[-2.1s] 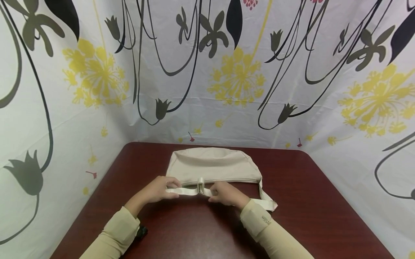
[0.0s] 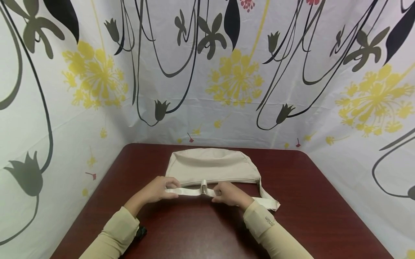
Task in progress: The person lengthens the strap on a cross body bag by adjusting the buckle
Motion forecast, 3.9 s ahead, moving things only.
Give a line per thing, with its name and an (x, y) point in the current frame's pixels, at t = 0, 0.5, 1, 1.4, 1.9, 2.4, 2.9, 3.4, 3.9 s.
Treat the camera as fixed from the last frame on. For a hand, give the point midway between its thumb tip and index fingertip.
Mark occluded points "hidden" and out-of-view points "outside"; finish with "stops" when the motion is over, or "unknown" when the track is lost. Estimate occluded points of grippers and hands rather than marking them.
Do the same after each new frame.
cream bag strap with buckle: (204, 191) (206, 191) (207, 192) (208, 192) (209, 193) (212, 195) (218, 199) (224, 204) (221, 211)
left hand: (183, 192) (183, 193) (183, 193) (182, 194) (182, 194) (182, 195) (181, 197) (180, 203) (173, 209)
right hand: (220, 200) (222, 200) (224, 201) (225, 201) (227, 201) (230, 202) (237, 204) (244, 210) (262, 213)

